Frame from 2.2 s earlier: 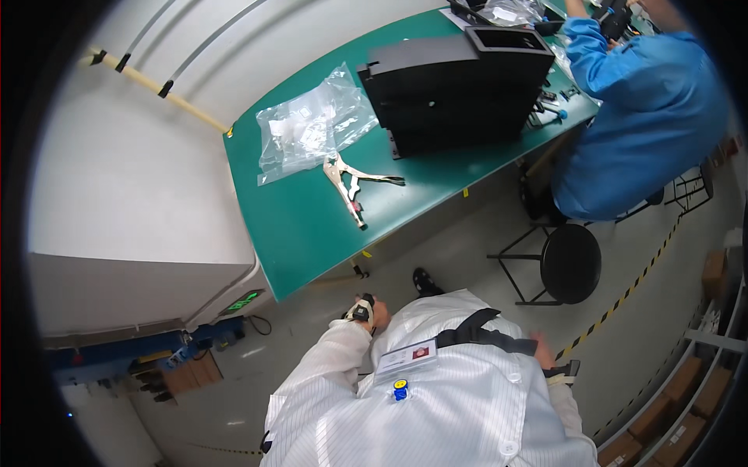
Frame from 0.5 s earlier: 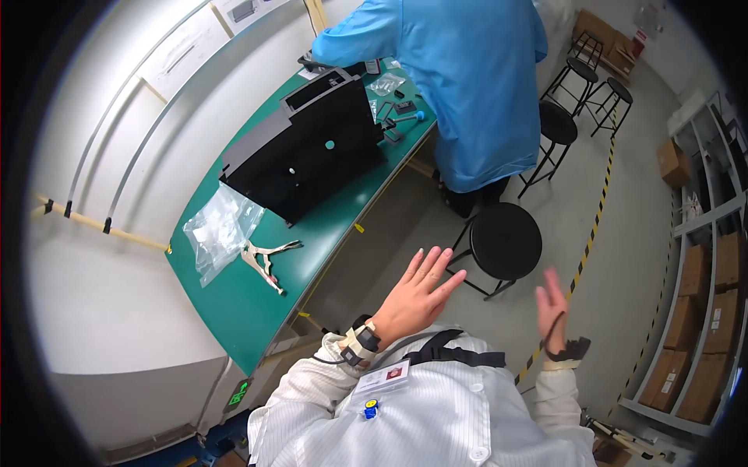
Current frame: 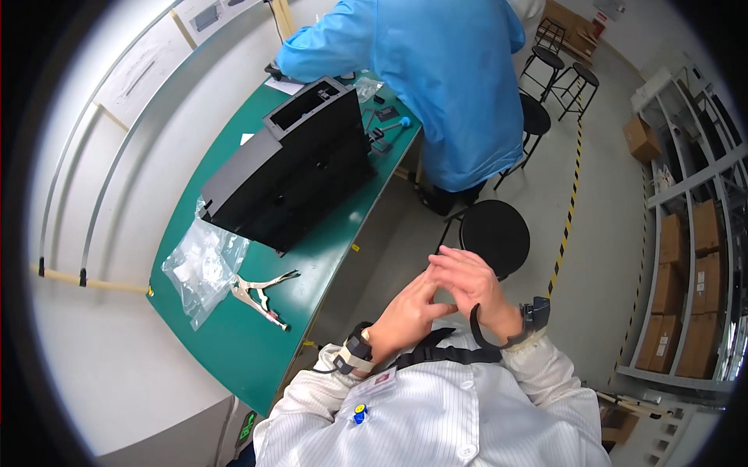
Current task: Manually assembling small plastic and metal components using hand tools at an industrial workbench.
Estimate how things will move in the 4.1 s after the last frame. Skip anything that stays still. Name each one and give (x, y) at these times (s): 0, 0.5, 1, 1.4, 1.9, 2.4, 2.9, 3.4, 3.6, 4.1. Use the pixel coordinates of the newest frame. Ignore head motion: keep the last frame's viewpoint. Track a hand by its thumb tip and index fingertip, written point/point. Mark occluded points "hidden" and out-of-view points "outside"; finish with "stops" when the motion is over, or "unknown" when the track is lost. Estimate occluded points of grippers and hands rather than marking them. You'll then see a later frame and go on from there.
left hand: (437, 315)/(449, 310) (448, 315)/(459, 313) (474, 273)/(465, 237) (436, 259)/(424, 257) (416, 255)/(454, 245) (405, 259)/(439, 260) (414, 260)/(445, 254) (424, 265)/(440, 261) (425, 267)/(438, 262) (416, 265)/(419, 290)
right hand: (441, 286)/(434, 270) (455, 281)/(456, 275) (500, 242)/(496, 234) (509, 276)/(504, 276) (525, 265)/(515, 265) (516, 279)/(507, 279) (514, 292)/(501, 292) stops

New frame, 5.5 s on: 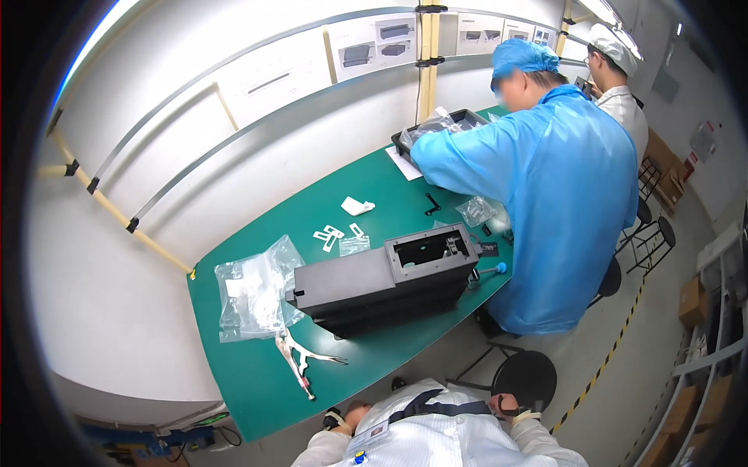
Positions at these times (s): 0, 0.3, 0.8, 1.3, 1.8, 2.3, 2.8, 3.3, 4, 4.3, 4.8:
left hand: (376, 408)/(373, 408) (357, 419)/(355, 423) (344, 422)/(325, 420) (287, 437)/(260, 427) (296, 371)/(281, 371) (298, 385)/(282, 386) (300, 399)/(284, 400) unknown
right hand: (486, 404)/(488, 404) (488, 403)/(490, 407) (483, 342)/(482, 345) (475, 313)/(471, 312) (498, 310)/(497, 312) (510, 295)/(500, 304) (507, 299)/(500, 308) (507, 305)/(501, 313) (483, 316)/(484, 322) (478, 312)/(485, 323) (477, 309)/(482, 319)

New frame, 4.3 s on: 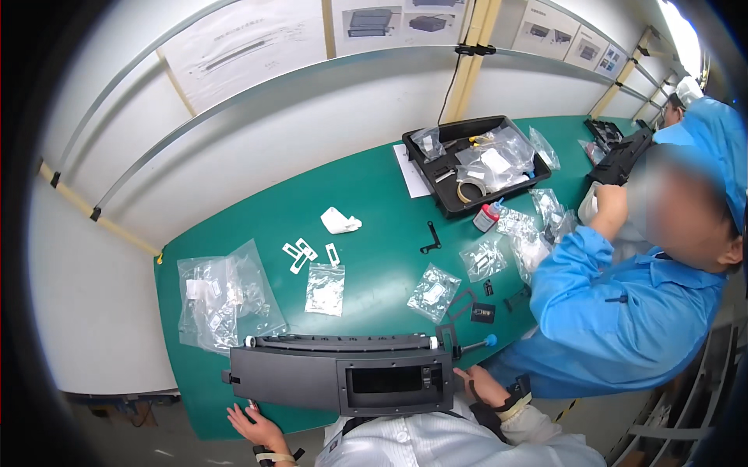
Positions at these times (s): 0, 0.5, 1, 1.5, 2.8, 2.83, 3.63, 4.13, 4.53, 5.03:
left hand: (246, 409)/(235, 406) (244, 409)/(233, 405) (243, 408)/(232, 404) (243, 407)/(232, 404) (241, 405)/(232, 404) (240, 404)/(232, 403) (237, 399)/(225, 396) (289, 425)/(266, 424) (304, 403)/(283, 406) unknown
right hand: (453, 370)/(458, 381) (453, 369)/(455, 378) (452, 369)/(454, 384) (450, 368)/(454, 383) (444, 369)/(448, 383) (444, 369)/(448, 383) (506, 322)/(507, 325) (515, 302)/(512, 292) (509, 311)/(509, 302) (521, 299)/(523, 290)

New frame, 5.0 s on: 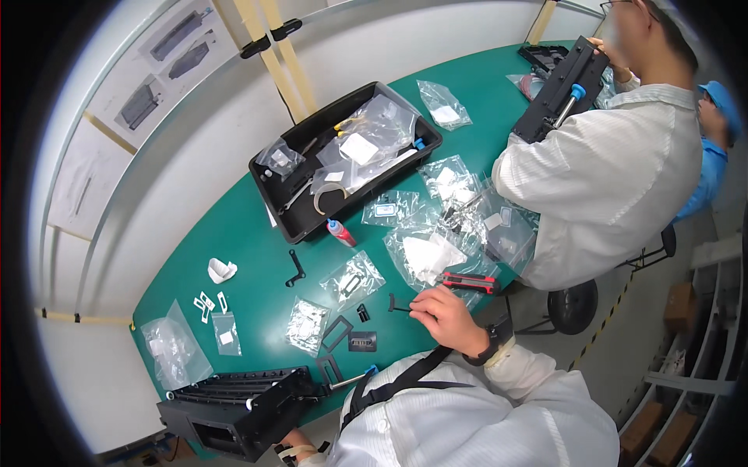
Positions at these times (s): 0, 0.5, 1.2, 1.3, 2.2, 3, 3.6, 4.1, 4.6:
right hand: (415, 316)/(415, 306) (412, 329)/(407, 323) (420, 333)/(409, 322) (420, 333)/(408, 323) (415, 318)/(407, 312) (476, 197)/(475, 183) (488, 213)/(482, 204) (510, 256)/(525, 240) (508, 255)/(513, 256)

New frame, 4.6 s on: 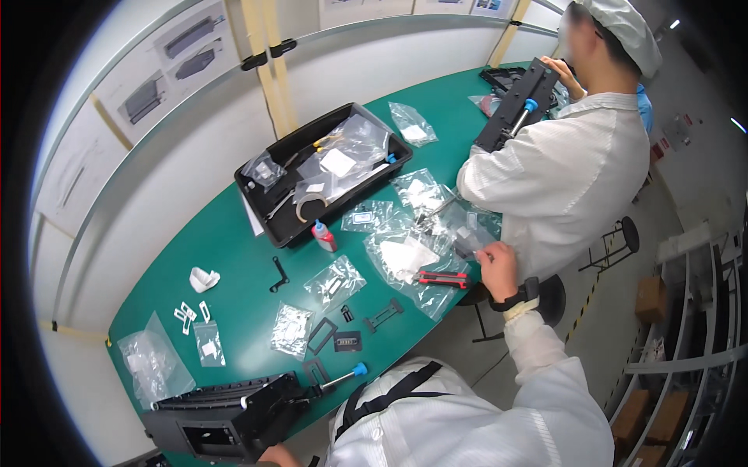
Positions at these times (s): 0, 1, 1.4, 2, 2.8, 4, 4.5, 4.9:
clear plastic bag for metal shaft: (450, 217) (450, 217) (465, 224) (463, 210) (391, 292) (401, 283) (415, 297) (460, 286)
short metal shaft: (438, 209) (438, 209) (438, 209) (446, 204) (383, 297) hidden hidden (408, 287)
right hand: (484, 255)/(488, 256) (487, 253)/(490, 238) (488, 236)/(489, 234) (482, 201)/(480, 203) (416, 318)/(411, 286) (434, 306)/(416, 298) (398, 319)/(380, 292) (428, 315)/(407, 267)

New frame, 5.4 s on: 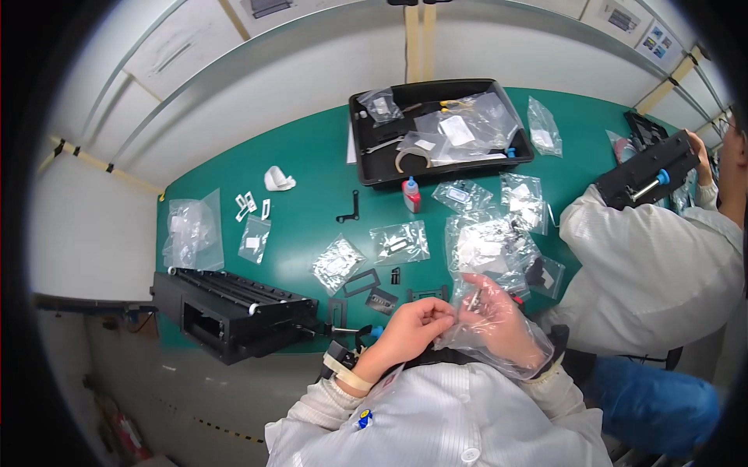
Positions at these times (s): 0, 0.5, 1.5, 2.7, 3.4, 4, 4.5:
clear plastic bag for metal shaft: (491, 327) (475, 330) (250, 249) (247, 222) stops
short metal shaft: (473, 300) (480, 325) (508, 280) (438, 274) (443, 109) (445, 118) (470, 97)
small clear bag of fasteners: (337, 264) (337, 264) (337, 264) (366, 248) (381, 248) stops
small clear bag with metal pins: (400, 243) (400, 243) (400, 243) (421, 248) (429, 246) stops
left hand: (451, 320)/(453, 311) (437, 313)/(440, 308) (312, 250)/(275, 242) (381, 275)/(372, 260) (384, 296)/(384, 283) (382, 305)/(385, 295) (387, 301)/(389, 291)
right hand: (462, 316)/(462, 282) (481, 330)/(472, 315) (509, 269)/(503, 250) (439, 277)/(436, 260) (438, 109)/(442, 108) (444, 120)/(444, 115) (450, 99)/(449, 94)

